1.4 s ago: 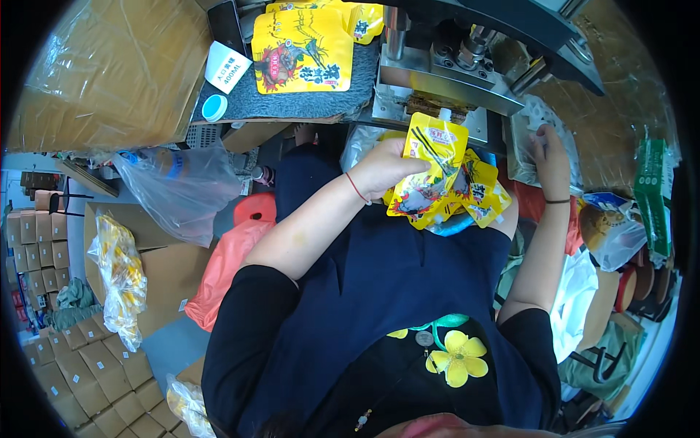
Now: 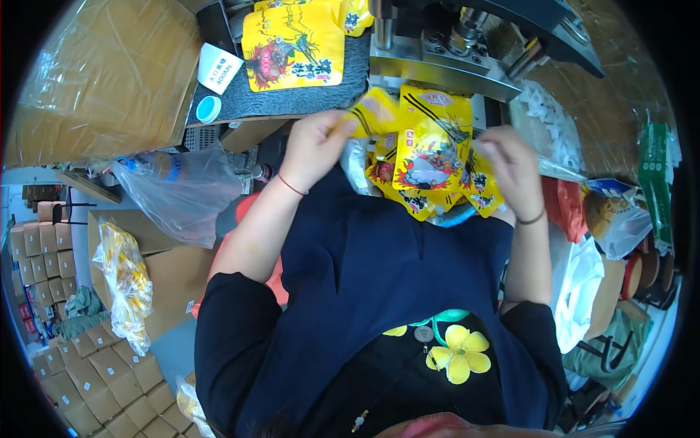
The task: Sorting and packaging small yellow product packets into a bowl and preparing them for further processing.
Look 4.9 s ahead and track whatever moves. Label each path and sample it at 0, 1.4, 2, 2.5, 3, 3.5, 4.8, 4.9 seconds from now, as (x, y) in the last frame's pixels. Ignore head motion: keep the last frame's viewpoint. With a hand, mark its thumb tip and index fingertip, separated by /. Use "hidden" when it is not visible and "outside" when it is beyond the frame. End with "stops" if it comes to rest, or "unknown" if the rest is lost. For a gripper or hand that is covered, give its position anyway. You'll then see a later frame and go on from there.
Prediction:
yellow printed pouch: (370, 115) (433, 143) hidden hidden hidden hidden hidden hidden
yellow printed pouch: (293, 47) (330, 107) (452, 193) (429, 142) (431, 143) hidden hidden hidden
yellow printed pouch: hidden (294, 49) (294, 49) (294, 49) (370, 123) (457, 193) hidden hidden
yellow printed pouch: hidden hidden hidden hidden (294, 47) (294, 47) (444, 179) (446, 186)
left hand: (355, 126)/(355, 121) (337, 120)/(339, 102) (449, 189)/(453, 190) (416, 121)/(409, 108) (358, 134)/(358, 129) (452, 193)/(456, 191) (434, 170)/(438, 174) (439, 175)/(444, 181)
right hand: (486, 145)/(486, 141) (501, 137)/(493, 125) (478, 136)/(475, 133) (528, 127)/(531, 113) (523, 129)/(524, 116) (487, 136)/(481, 129) (470, 131)/(468, 124) (475, 138)/(472, 132)

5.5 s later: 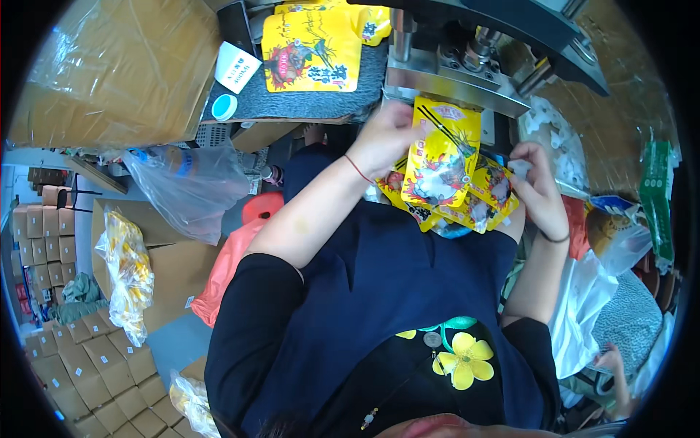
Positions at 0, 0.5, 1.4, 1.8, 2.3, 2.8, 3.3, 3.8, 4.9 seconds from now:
yellow printed pouch: (312, 51) (382, 122) (442, 154) (444, 154) hidden hidden hidden hidden hidden
yellow printed pouch: hidden (314, 51) (314, 51) (350, 113) (448, 181) (463, 204) (442, 153) (440, 154) hidden
yellow printed pouch: hidden hidden hidden (313, 50) (313, 50) (313, 50) (313, 50) (342, 112) (441, 157)
small white plastic spout: (520, 169) (486, 153) hidden hidden hidden hidden hidden hidden hidden
left hand: (419, 121)/(412, 113) (368, 136)/(365, 128) (435, 138)/(435, 127) (353, 129)/(354, 103) (440, 183)/(439, 184) (460, 199)/(463, 203) (442, 151)/(449, 146) (352, 128)/(354, 109) (441, 148)/(449, 144)
right hand: (513, 177)/(514, 151) (491, 160)/(486, 146) (533, 143)/(529, 130) (547, 144)/(548, 132) (488, 143)/(486, 138) (498, 156)/(493, 152) (543, 153)/(543, 139) (531, 150)/(530, 142) (479, 197)/(491, 187)

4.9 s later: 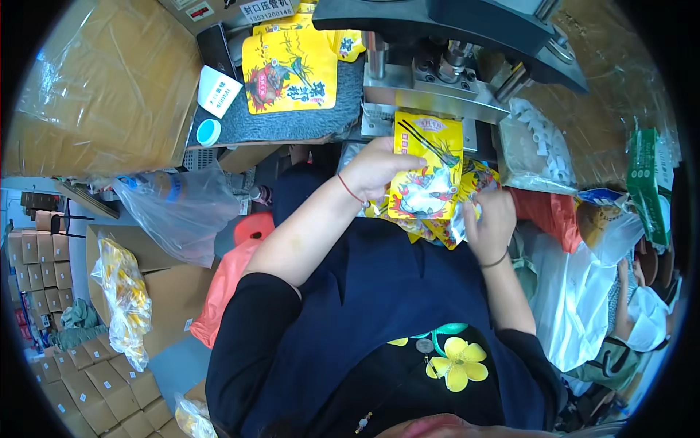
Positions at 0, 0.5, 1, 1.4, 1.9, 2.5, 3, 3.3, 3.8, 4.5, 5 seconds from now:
clear plastic bag of yellow pouches: (432, 224) (382, 187) (422, 189) (417, 187) (431, 190) (412, 192) (403, 189) (404, 188) (414, 188) (409, 193) (410, 186)
left hand: (424, 160)/(432, 154) (340, 171)/(339, 173) (348, 161)/(348, 166) (348, 180)/(335, 173) (381, 187)/(377, 199) (440, 235)/(454, 203) (416, 200)/(423, 201) (417, 218)/(420, 210) (416, 206)/(417, 202) (434, 219)/(438, 202) (417, 221)/(423, 205)
right hand: (465, 204)/(477, 193) (418, 208)/(426, 182) (493, 188)/(492, 183) (478, 189)/(471, 185) (498, 182)/(496, 176) (424, 240)/(431, 235) (424, 219)/(425, 209) (429, 228)/(425, 224) (430, 215)/(413, 223) (435, 214)/(439, 203) (424, 216)/(423, 207)

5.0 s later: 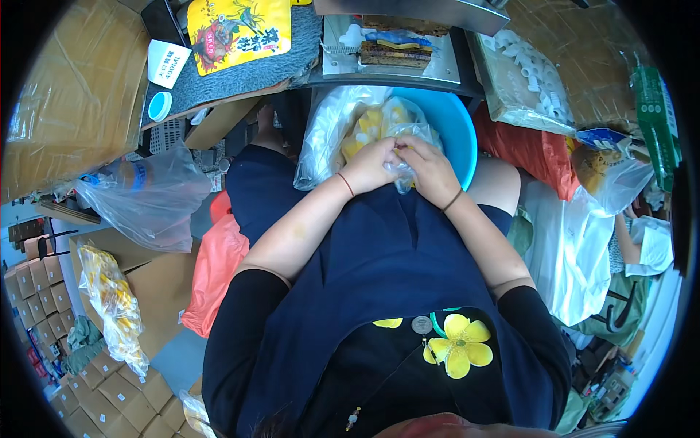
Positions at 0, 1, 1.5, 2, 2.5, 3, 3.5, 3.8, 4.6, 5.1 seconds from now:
clear plastic bag of yellow pouches: (385, 131) (391, 134) (384, 129) (385, 137) (395, 198) (152, 334) (39, 309) (76, 321) hidden hidden
empty clear plastic bag: hidden hidden hidden hidden (256, 337) (256, 337) (256, 337) (256, 337) (349, 170) (407, 146)
blue plastic basin: (427, 134) (427, 134) (427, 134) (427, 134) (443, 180) (415, 140) (410, 154) (404, 148) stops
left hand: (398, 171)/(403, 153) (418, 181)/(422, 166) (414, 155)/(421, 152) (413, 158)/(413, 154) (419, 236)/(404, 248) unknown
right hand: (405, 164)/(403, 153) (423, 177)/(425, 172) (414, 163)/(413, 156) (423, 139)/(417, 145) (483, 136)/(478, 137) (468, 145)/(468, 147) (472, 158)/(475, 155) (476, 136)/(491, 123) (381, 139)/(379, 141) (495, 152)/(488, 146)

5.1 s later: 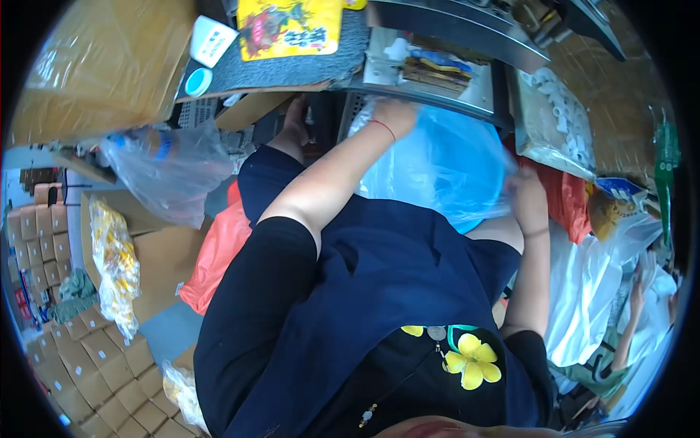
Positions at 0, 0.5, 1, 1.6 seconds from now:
empty clear plastic bag: (435, 164) (416, 158) (425, 158) (422, 155)
blue plastic basin: (437, 166) (437, 166) (427, 160) (424, 156)
left hand: (416, 100)/(414, 87) (344, 135)/(344, 137) (366, 181)/(370, 165) (338, 136)/(330, 121)
right hand: (517, 184)/(511, 177) (484, 178)/(482, 169) (457, 217)/(458, 198) (503, 197)/(497, 193)

